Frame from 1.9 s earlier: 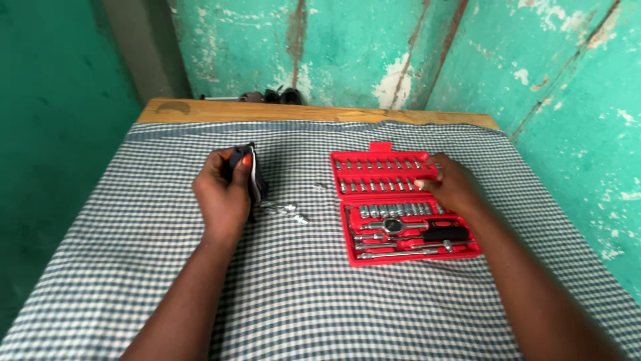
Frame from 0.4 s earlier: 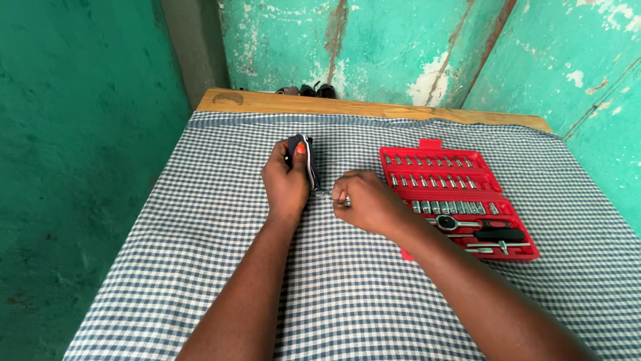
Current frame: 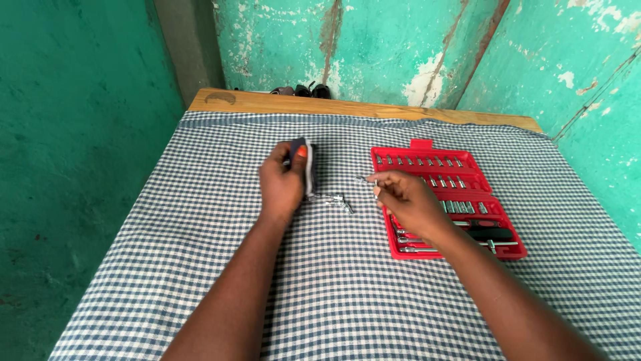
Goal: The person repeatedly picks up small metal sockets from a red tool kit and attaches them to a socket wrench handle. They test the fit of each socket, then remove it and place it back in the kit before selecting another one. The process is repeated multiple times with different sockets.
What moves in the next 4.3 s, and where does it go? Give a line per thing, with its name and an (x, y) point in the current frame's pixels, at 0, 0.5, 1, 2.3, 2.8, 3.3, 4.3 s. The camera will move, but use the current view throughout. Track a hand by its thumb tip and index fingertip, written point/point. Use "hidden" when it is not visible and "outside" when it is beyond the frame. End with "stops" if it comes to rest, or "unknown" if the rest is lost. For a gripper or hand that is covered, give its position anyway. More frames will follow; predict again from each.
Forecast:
navy cloth with white edge: (303, 163) (308, 180) (364, 198) (372, 197) (368, 192) (367, 197) (365, 201)
left hand: (303, 149)/(302, 149) (309, 164)/(303, 163) (371, 191)/(370, 184) (374, 199)/(375, 189) (367, 192)/(368, 187) (371, 191)/(369, 180) (372, 190)/(364, 193)
right hand: (377, 192)/(370, 184) (383, 192)/(382, 186) (386, 188)/(382, 181) (383, 186)/(386, 205) (392, 176)/(389, 187) (380, 195)/(381, 188) (384, 191)/(380, 182)

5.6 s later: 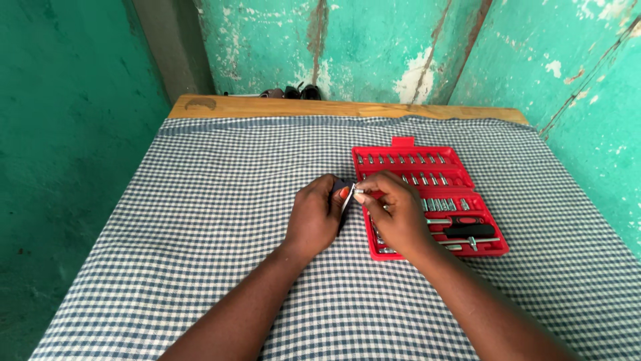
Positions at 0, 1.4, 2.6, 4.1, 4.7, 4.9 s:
left hand: (345, 189)/(337, 195) (339, 180)/(334, 187) (347, 195)/(349, 185) (351, 194)/(348, 192) (351, 192)/(351, 181) (347, 197)/(349, 186)

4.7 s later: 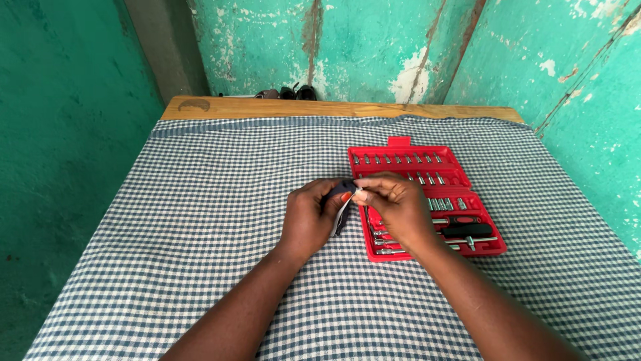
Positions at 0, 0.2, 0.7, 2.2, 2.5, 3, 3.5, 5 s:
navy cloth with white edge: (343, 201) (342, 200) (339, 197) (330, 188) (332, 189) (299, 177) (283, 172) (277, 173)
small chrome bit socket: (358, 190) (356, 193) (357, 192) (378, 180) (442, 152) (457, 176) (451, 180) (448, 184)
left hand: (347, 194)/(347, 183) (343, 200)/(345, 188) (343, 201)/(343, 193) (329, 190)/(325, 177) (334, 193)/(331, 178) (302, 175)/(296, 164) (284, 167)/(276, 158) (279, 163)/(271, 161)
right hand: (361, 195)/(357, 183) (360, 193)/(357, 188) (361, 195)/(355, 190) (380, 178)/(375, 174) (443, 151)/(443, 139) (456, 174)/(457, 170) (447, 178)/(468, 160) (309, 216)/(307, 203)

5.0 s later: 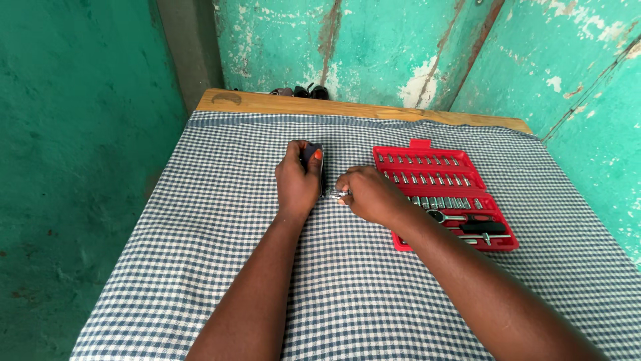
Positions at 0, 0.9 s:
small chrome bit socket: (343, 194) (476, 156)
left hand: (318, 151)/(310, 149) (334, 157)/(324, 153)
right hand: (341, 201)/(339, 189) (480, 157)/(477, 151)

